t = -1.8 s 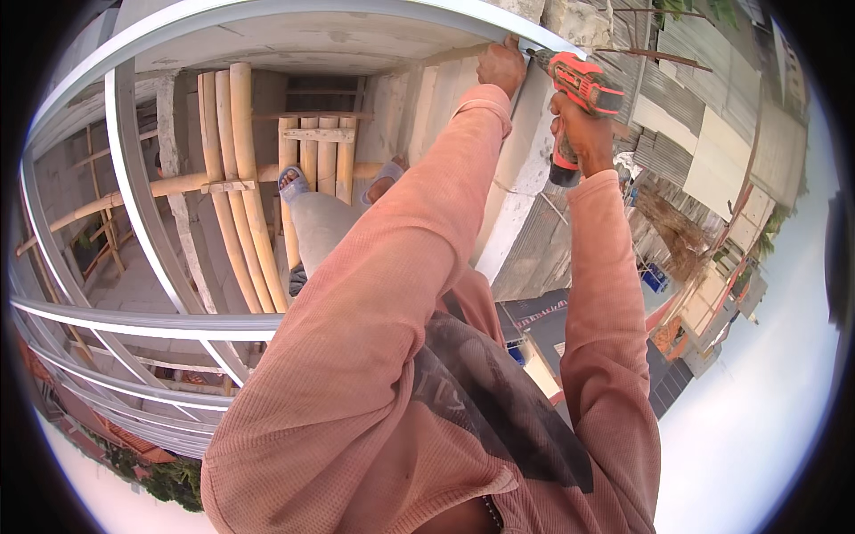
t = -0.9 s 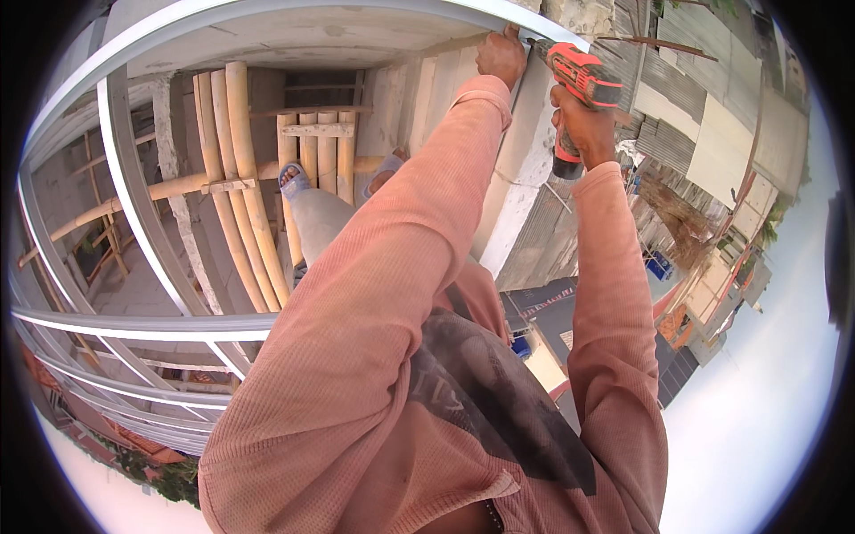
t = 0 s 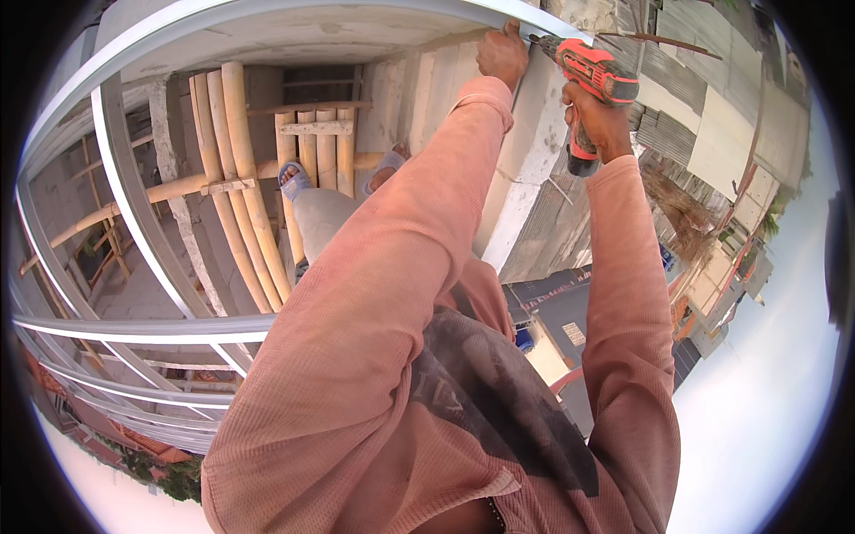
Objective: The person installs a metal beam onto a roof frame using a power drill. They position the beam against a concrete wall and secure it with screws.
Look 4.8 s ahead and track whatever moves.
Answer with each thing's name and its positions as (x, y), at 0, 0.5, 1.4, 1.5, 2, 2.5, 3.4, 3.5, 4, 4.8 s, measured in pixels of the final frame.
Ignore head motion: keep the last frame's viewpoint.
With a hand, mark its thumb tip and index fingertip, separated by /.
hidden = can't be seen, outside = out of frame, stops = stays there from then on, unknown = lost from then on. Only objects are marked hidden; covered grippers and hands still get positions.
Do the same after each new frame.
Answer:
orange and black cordless drill: (592, 80) (593, 85) (574, 81) (573, 80) (533, 90) (548, 219) (399, 275) (368, 286) (295, 278) (270, 279)
left hand: (515, 19)/(502, 43) (515, 27)/(505, 48) (507, 26)/(498, 54) (506, 24)/(497, 52) (485, 18)/(466, 40) (477, 17)/(471, 23) (394, 220)/(407, 227) (368, 242)/(370, 242) (261, 270)/(280, 263) (250, 279)/(229, 259)
right hand: (566, 90)/(567, 92) (569, 94)/(568, 95) (557, 93)/(561, 88) (556, 91)/(561, 84) (548, 110)/(559, 72) (525, 232)/(530, 217) (425, 272)/(421, 238) (401, 284)/(381, 262) (449, 167)/(461, 137) (447, 282)/(438, 281)

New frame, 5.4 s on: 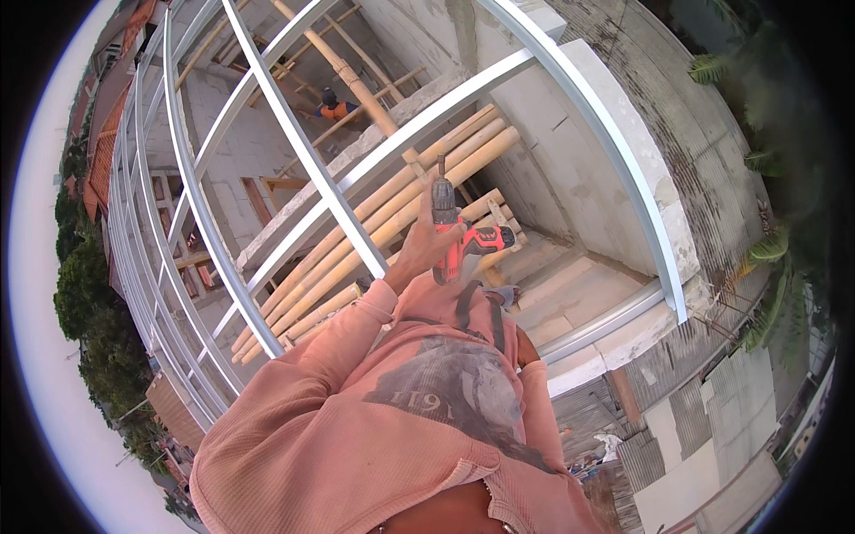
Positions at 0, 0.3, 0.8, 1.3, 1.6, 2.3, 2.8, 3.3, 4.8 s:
orange and black cordless drill: (456, 240) (427, 243) (371, 237) (368, 242) (367, 247) (374, 258) (375, 264) (370, 255) (504, 200)
left hand: (462, 228)/(430, 180) (434, 231)/(404, 203) (370, 225)/(348, 211) (364, 226)/(348, 219) (365, 235)/(343, 227) (370, 248)/(347, 244) (368, 255)/(347, 255) (362, 243)/(338, 244) (423, 211)/(415, 185)
right hand: (500, 334)/(500, 326) (495, 324)/(490, 320) (487, 331)/(489, 329) (472, 280)/(480, 272) (465, 248)/(472, 244) (474, 249)/(476, 242) (507, 277)/(503, 266) (520, 286)/(512, 276) (502, 237)/(501, 223)

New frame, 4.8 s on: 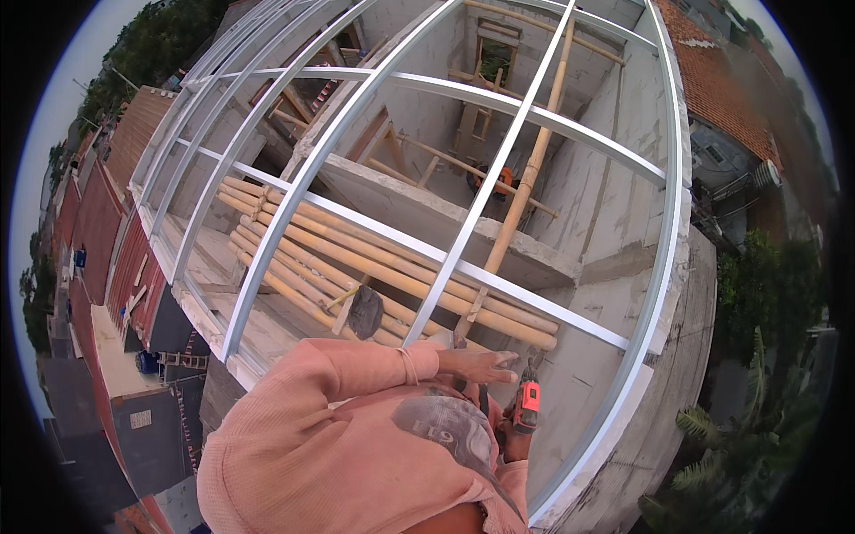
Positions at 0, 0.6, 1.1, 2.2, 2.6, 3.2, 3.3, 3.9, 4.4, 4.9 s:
orange and black cordless drill: (526, 403) (515, 461) (517, 479) (547, 412) (526, 390) (512, 377) (510, 381) (497, 387) (492, 401) (482, 397)
left hand: (505, 377)/(512, 350) (392, 371)/(389, 375) (385, 394)/(384, 392) (520, 389)/(522, 393) (507, 374)/(511, 384) (490, 333)/(493, 337) (486, 312)/(490, 317) (482, 297)/(485, 298) (469, 323)/(477, 326) (473, 321)/(480, 324)
right hand: (502, 417)/(509, 409) (496, 475)/(496, 466) (497, 481)/(495, 471) (513, 419)/(517, 404) (494, 402)/(498, 392) (478, 395)/(502, 378) (484, 398)/(512, 378) (475, 395)/(496, 374) (477, 408)/(493, 386) (472, 407)/(486, 383)

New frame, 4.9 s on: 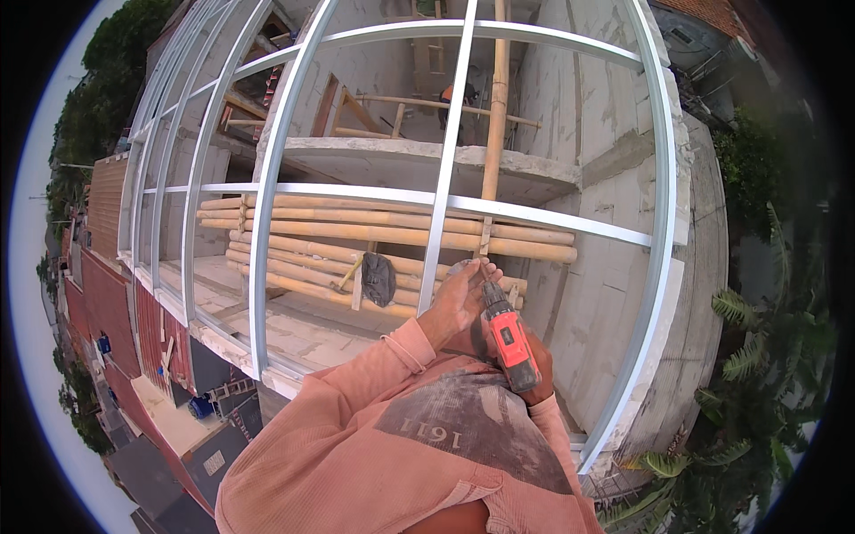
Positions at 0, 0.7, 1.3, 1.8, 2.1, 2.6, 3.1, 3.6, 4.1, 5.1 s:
orange and black cordless drill: (509, 340) (557, 346) (554, 359) (550, 360) (553, 360) (555, 368) (553, 376) (561, 379) (567, 367) (543, 408)
left hand: (476, 261)/(484, 262) (454, 258)/(420, 236) (441, 257)/(433, 249) (445, 257)/(426, 245) (453, 244)/(428, 230) (444, 248)/(429, 232) (447, 244)/(431, 232) (455, 241)/(439, 231) (452, 235)/(436, 233) (435, 247)/(424, 243)
right hand: (501, 354)/(509, 325) (533, 360)/(537, 357) (536, 374)/(540, 371) (527, 375)/(536, 358) (533, 378)/(538, 369) (535, 384)/(540, 379) (540, 393)/(543, 382) (546, 379)/(548, 369) (549, 362)/(551, 356) (519, 414)/(518, 420)

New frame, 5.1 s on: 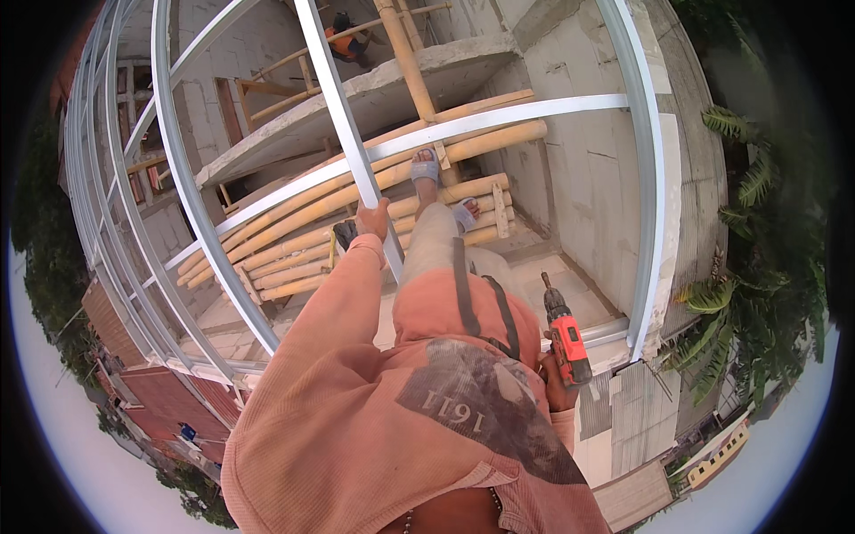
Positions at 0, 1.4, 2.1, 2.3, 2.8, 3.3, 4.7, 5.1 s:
orange and black cordless drill: (566, 342) (532, 338) (524, 325) (533, 327) (518, 314) (524, 321) (702, 391) (762, 253)
left hand: (385, 200)/(374, 199) outside/(618, 518) (446, 172)/(429, 149) (412, 144)/(394, 127) (426, 133)/(409, 109) (472, 128)/(459, 113) (488, 136)/(479, 125) (484, 133)/(474, 122)
right hand: (543, 356)/(544, 362) (510, 348)/(514, 340) (506, 338)/(508, 328) (515, 339)/(517, 331) (503, 327)/(508, 314) (502, 335)/(504, 322) (684, 389)/(699, 348) (745, 263)/(741, 228)

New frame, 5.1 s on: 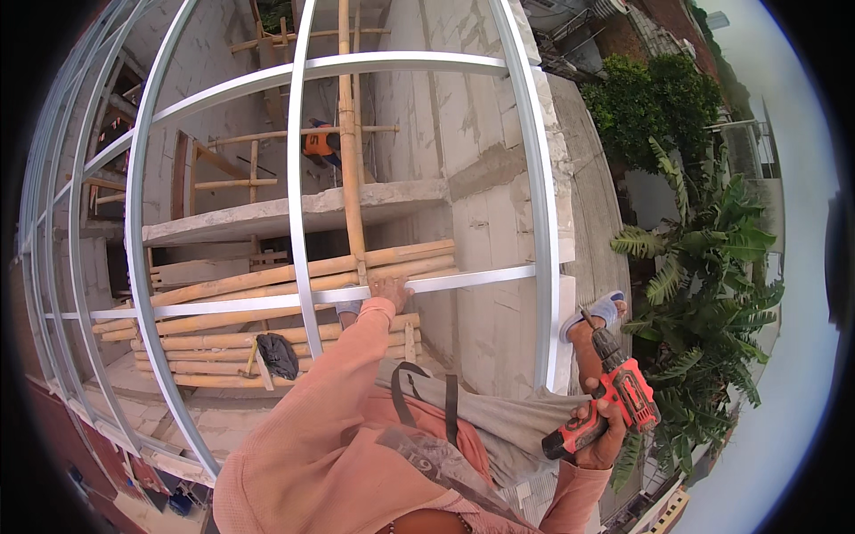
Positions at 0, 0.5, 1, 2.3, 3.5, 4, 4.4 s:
orange and black cordless drill: (620, 394) (624, 342) (581, 338) (612, 336) (570, 296) (565, 289) (566, 283)
left hand: (412, 291)/(405, 279) (416, 295)/(406, 285) (419, 294)/(409, 286) (421, 290)/(417, 281) (528, 272)/(520, 276) stops
right hand: (604, 403)/(605, 380) (612, 347)/(607, 334) (574, 344)/(570, 330) (602, 348)/(600, 332) (558, 304)/(558, 298) (550, 295)/(553, 294) (549, 289)/(553, 288)

